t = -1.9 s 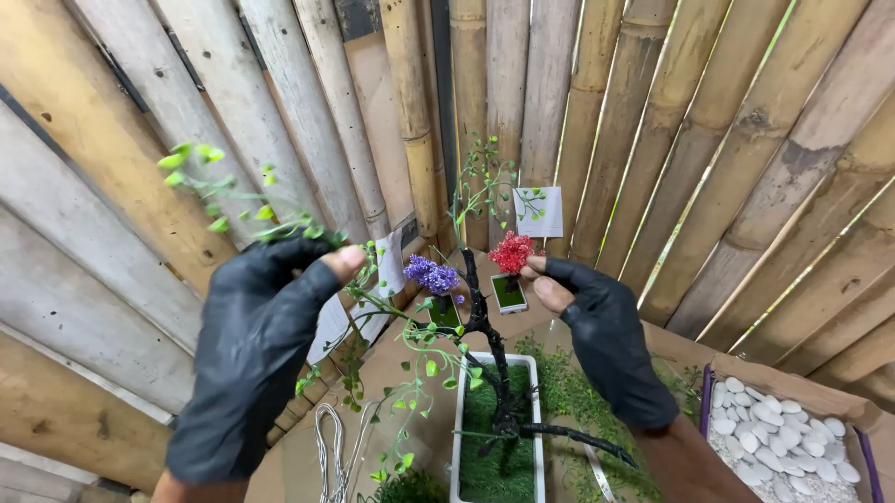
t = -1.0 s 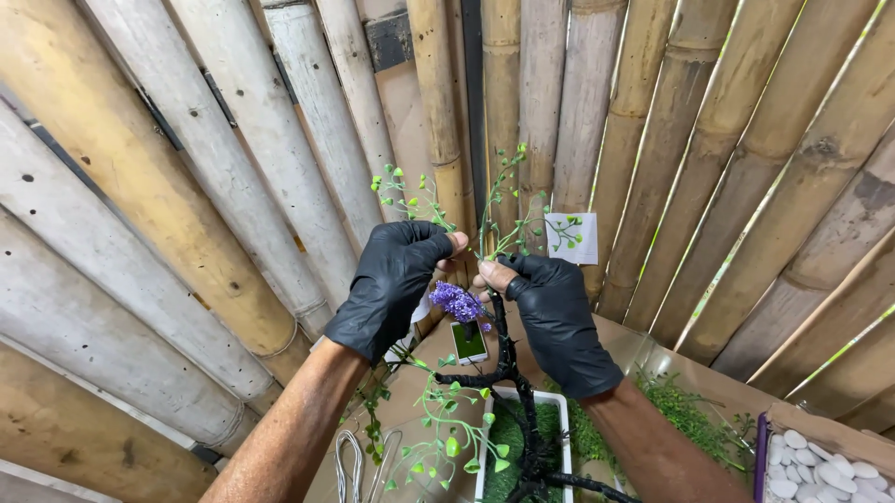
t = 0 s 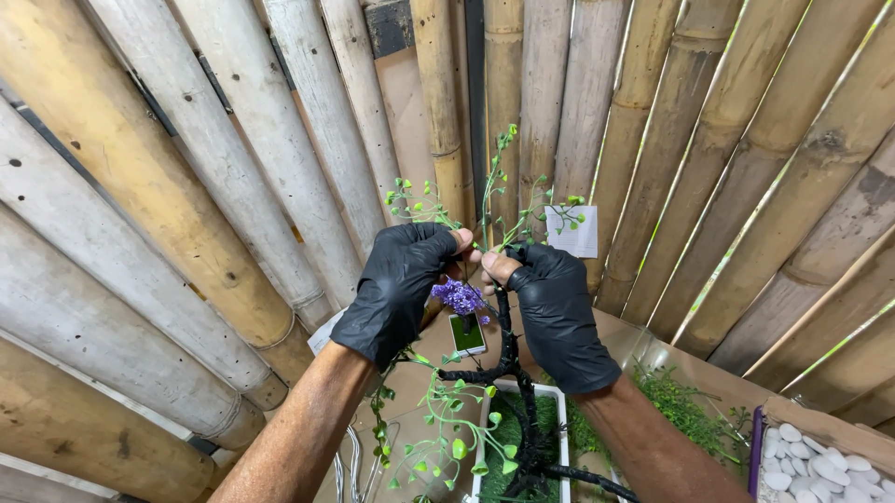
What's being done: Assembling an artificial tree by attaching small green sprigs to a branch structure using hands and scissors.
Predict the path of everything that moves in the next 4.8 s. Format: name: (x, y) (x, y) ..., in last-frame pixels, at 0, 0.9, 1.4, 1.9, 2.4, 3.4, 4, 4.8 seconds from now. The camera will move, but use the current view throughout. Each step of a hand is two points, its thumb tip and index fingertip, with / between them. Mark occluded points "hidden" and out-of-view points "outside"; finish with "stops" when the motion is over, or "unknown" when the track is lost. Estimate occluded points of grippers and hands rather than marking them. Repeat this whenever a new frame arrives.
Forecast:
left hand: (473, 232)/(473, 249) (477, 240)/(472, 250) (474, 251)/(472, 256) (475, 260)/(474, 264) (473, 258)/(475, 264) (476, 244)/(470, 266) (478, 236)/(468, 268) (480, 233)/(473, 264)
right hand: (480, 265)/(472, 262) (502, 254)/(482, 256) (485, 259)/(478, 258) (494, 254)/(483, 249) (491, 253)/(487, 245) (499, 258)/(481, 248) (491, 257)/(473, 258) (494, 245)/(485, 261)

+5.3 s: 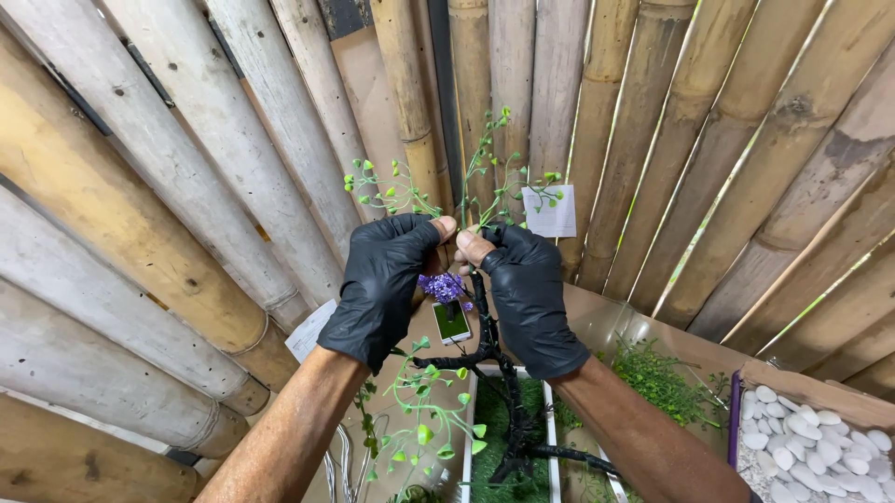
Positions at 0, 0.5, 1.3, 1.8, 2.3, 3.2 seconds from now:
green plastic sprig with round leaves: (392, 191) (415, 197) (456, 233) hidden hidden hidden
left hand: (449, 218)/(444, 245) (453, 230)/(450, 248) (417, 236)/(430, 244) unknown
right hand: (467, 239)/(461, 228) (467, 256)/(462, 240) (594, 319)/(575, 306) (735, 464)/(719, 461) outside outside

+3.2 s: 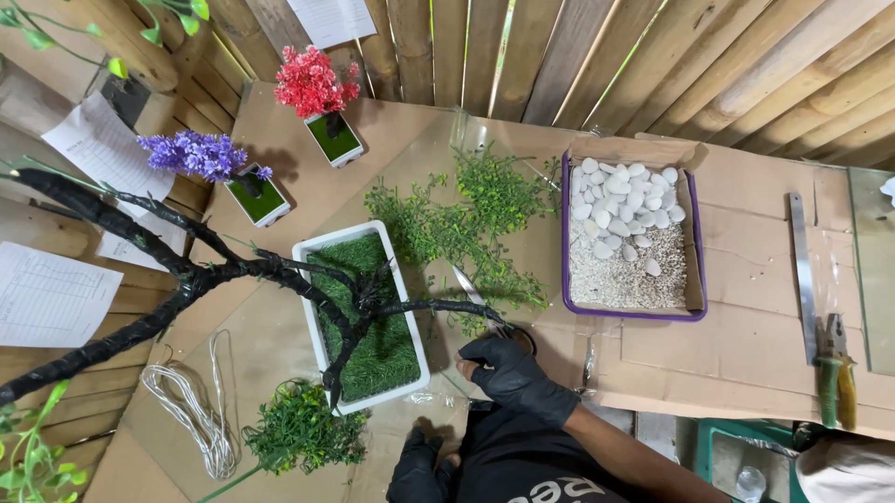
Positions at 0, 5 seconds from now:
branched green plastic sprig: (484, 263) (488, 216)
left hand: (453, 455)/(427, 426) (483, 453)/(473, 423)
right hand: (460, 364)/(458, 356) (528, 207)/(521, 205)

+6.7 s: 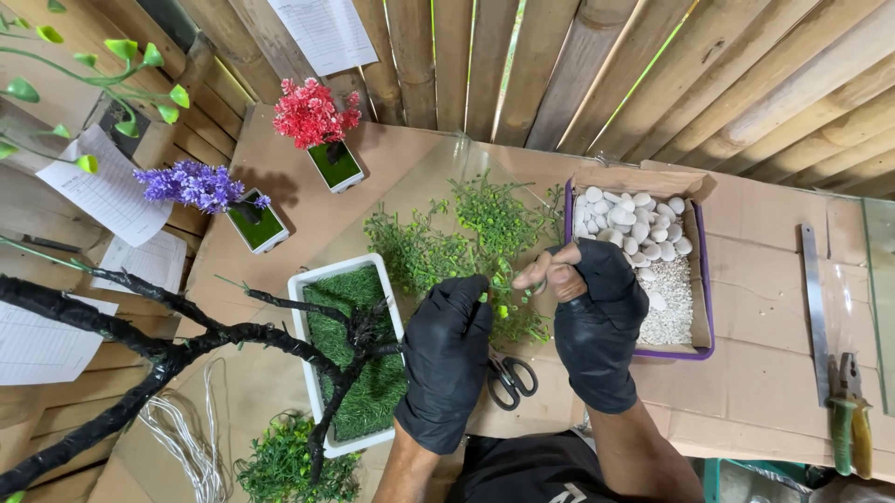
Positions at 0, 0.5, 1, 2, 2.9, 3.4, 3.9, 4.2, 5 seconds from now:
branched green plastic sprig: (501, 292) (502, 288) (500, 281) (475, 271) (486, 277) (505, 333) (529, 334) (484, 318) (466, 310)
left hand: (483, 302)/(484, 279) (464, 289)/(458, 271) (485, 289)/(483, 274) (434, 269)/(449, 267) (444, 299)/(392, 259) (541, 359)/(549, 354) outside outside outside/(452, 502)
right hand: (557, 270)/(553, 269) (595, 251)/(596, 249) (544, 249)/(539, 248) (530, 275)/(526, 257) (551, 266)/(551, 269) (563, 364)/(578, 352) (575, 317)/(583, 315) (500, 294)/(510, 299) (518, 372)/(520, 348)

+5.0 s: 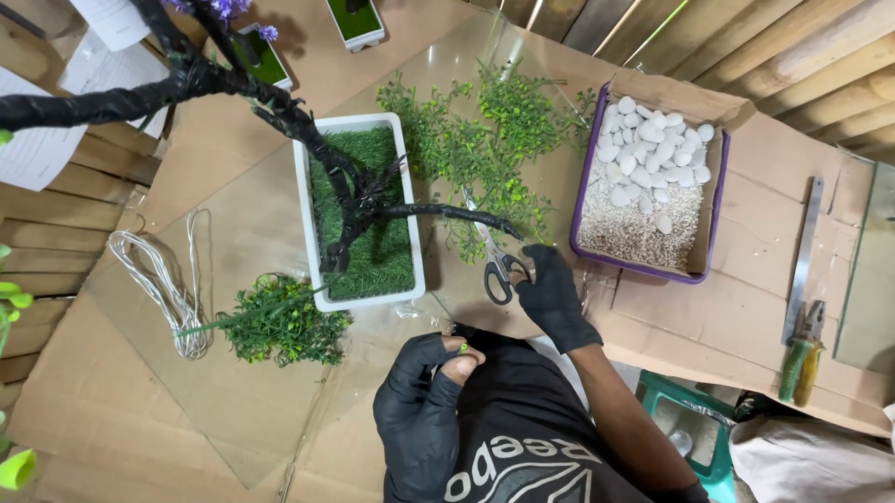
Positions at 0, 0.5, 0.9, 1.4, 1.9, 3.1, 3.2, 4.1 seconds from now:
small green sprig piece: (463, 348) (453, 361) (444, 357) (437, 356) (424, 351) stops
black-handled scissors: (495, 256) (495, 256) (493, 261) (494, 265) (509, 288) (520, 382) (518, 383) (512, 377)
left hand: (466, 358)/(463, 347) (454, 366)/(456, 356) (446, 362)/(449, 353) (440, 359)/(443, 350) (425, 353)/(431, 345) (428, 348)/(430, 341) (426, 353)/(429, 345) (427, 354)/(425, 354)
right hand: (518, 272)/(524, 250) (508, 280)/(517, 257) (499, 290)/(505, 269) (497, 285)/(510, 275) (520, 308)/(528, 299) (539, 421)/(539, 359) (534, 415)/(537, 362) (527, 404)/(544, 355)

